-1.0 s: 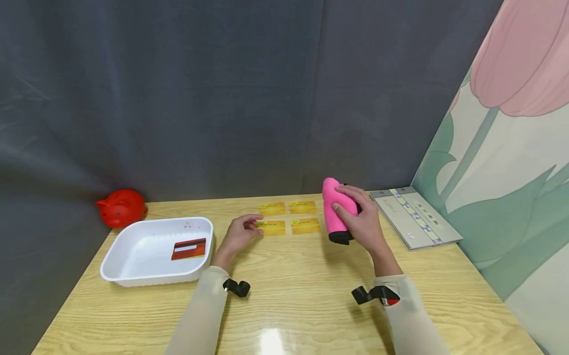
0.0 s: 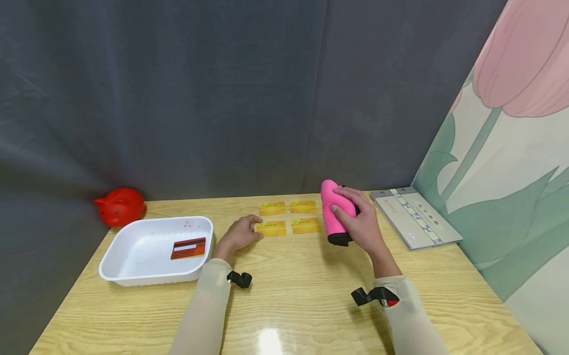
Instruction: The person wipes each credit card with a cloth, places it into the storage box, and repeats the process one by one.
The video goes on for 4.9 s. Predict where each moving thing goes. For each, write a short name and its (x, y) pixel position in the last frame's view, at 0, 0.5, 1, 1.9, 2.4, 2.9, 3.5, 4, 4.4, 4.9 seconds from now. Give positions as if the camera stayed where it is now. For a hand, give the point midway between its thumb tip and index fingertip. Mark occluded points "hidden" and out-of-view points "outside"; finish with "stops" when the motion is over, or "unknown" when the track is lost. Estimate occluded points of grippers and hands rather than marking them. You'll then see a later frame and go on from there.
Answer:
pink and black folded cloth: (337, 212) (337, 212) (336, 212) (334, 212) (324, 216) (315, 222) (297, 234) (295, 237) (315, 222) (322, 218)
yellow credit card: (271, 229) (271, 230) (272, 229) (274, 218) (271, 213) (272, 213) (273, 217) (270, 220) (279, 212) (276, 213)
left hand: (269, 228) (270, 231) (269, 228) (269, 218) (264, 213) (267, 213) (276, 217) (278, 217) (273, 215) (271, 217)
right hand: (339, 199) (339, 200) (339, 200) (337, 200) (325, 205) (315, 211) (294, 225) (293, 227) (315, 212) (323, 208)

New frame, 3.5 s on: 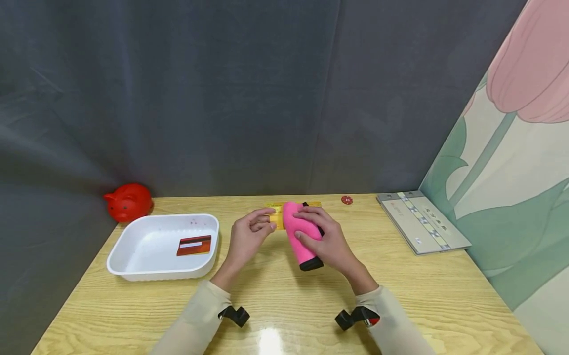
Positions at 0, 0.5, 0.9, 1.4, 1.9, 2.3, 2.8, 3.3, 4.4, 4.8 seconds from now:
pink and black folded cloth: (303, 236) (300, 238) (321, 224) (328, 220) (328, 220) (329, 220) (328, 220) (328, 221) (303, 236) (297, 242)
left hand: (282, 217) (284, 218) (279, 215) (277, 217) (275, 215) (272, 212) (266, 209) (267, 212) (280, 216) (281, 217)
right hand: (300, 226) (299, 228) (321, 213) (329, 210) (330, 209) (330, 209) (329, 209) (329, 210) (301, 228) (293, 234)

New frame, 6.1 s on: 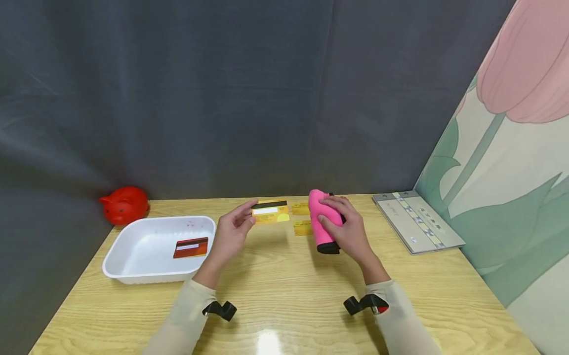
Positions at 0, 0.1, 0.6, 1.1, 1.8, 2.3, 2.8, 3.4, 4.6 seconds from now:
yellow credit card: (270, 212) (262, 207) (215, 211) (195, 220) (193, 234) (193, 235) (194, 236) (194, 236) (191, 255)
left hand: (263, 209) (255, 206) (204, 207) (184, 214) (186, 226) (188, 226) (188, 229) (187, 230) (237, 209)
right hand: (325, 210) (326, 210) (327, 210) (327, 210) (325, 212) (324, 213) (326, 212) (327, 210) (336, 206)

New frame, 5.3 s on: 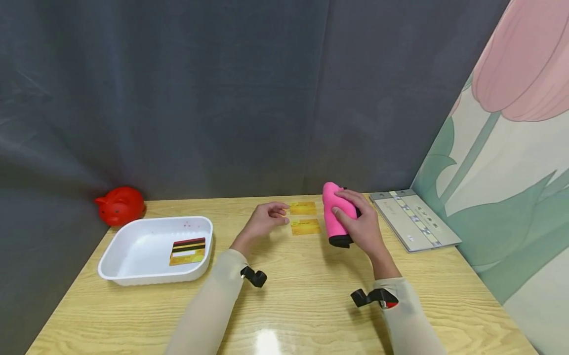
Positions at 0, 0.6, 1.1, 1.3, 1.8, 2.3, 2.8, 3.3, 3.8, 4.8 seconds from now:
pink and black folded cloth: (338, 214) (338, 215) (339, 215) (339, 215) (339, 216) (343, 214) (329, 218) (309, 228) (300, 235) (314, 228)
yellow credit card: (305, 227) (305, 227) (306, 228) (306, 229) (304, 228) (297, 226) (280, 217) (276, 218) (273, 218) (280, 218)
left hand: (295, 214) (303, 224) (304, 228) (304, 230) (303, 228) (293, 222) (278, 217) stops
right hand: (340, 201) (340, 202) (342, 202) (342, 202) (342, 202) (345, 201) (331, 205) (309, 217) (297, 227) (313, 217)

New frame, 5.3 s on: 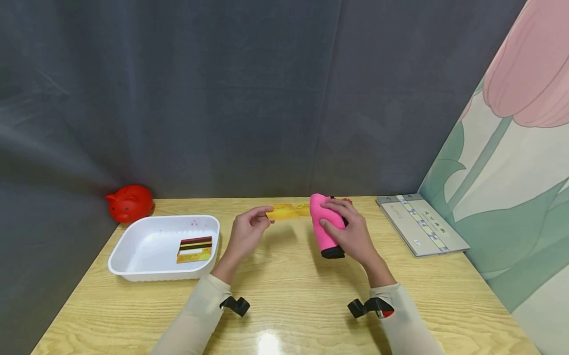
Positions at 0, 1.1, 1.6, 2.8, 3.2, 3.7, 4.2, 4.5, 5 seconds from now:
pink and black folded cloth: (327, 226) (328, 225) (328, 225) (300, 242) (310, 234) (327, 226) (335, 223) stops
yellow credit card: (283, 214) (284, 221) (286, 216) (278, 222) (285, 221) (286, 216) (255, 200) (225, 204) (200, 219)
left hand: (279, 215) (277, 211) (281, 215) (288, 218) (287, 218) (281, 213) (248, 198) (215, 201) (190, 213)
right hand: (327, 215) (328, 214) (329, 214) (297, 233) (309, 224) (328, 215) (337, 212) stops

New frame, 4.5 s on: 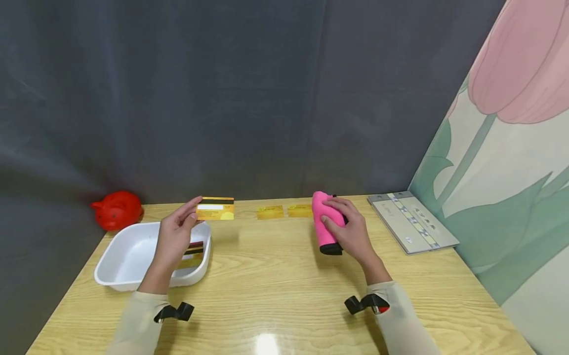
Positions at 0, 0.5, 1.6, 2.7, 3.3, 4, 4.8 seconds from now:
yellow credit card: (215, 208) (190, 224) (190, 244) (189, 248) (187, 254) stops
left hand: (205, 205) (179, 218) (186, 240) (181, 237) (210, 225) (274, 211) (270, 210)
right hand: (329, 211) (328, 212) (325, 214) (328, 213) (333, 210) (338, 207) (340, 207)

